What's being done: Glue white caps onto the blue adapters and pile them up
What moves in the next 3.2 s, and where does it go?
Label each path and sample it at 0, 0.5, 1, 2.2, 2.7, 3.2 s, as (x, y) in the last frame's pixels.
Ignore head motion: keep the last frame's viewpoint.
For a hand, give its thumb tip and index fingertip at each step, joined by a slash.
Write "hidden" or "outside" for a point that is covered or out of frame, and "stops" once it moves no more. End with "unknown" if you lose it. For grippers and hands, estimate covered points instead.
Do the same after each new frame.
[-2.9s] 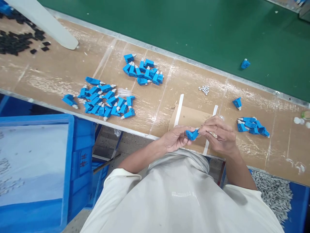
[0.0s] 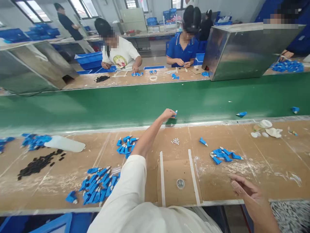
blue adapter with white cap: (175, 115) (196, 183) (170, 198) (147, 192) (160, 195) (159, 196)
thin glue applicator stick: hidden (207, 181) (181, 176) (178, 179) (180, 180) (175, 183)
left hand: (179, 115)/(177, 115) (182, 150)/(178, 142) (167, 169)/(165, 163) (157, 172)/(159, 172) (168, 179)/(169, 182) (167, 182)/(171, 186)
right hand: (230, 181)/(226, 177) (208, 186)/(203, 180) (180, 180)/(177, 174) (176, 178)/(177, 181) (183, 175)/(184, 177) (178, 184)/(178, 186)

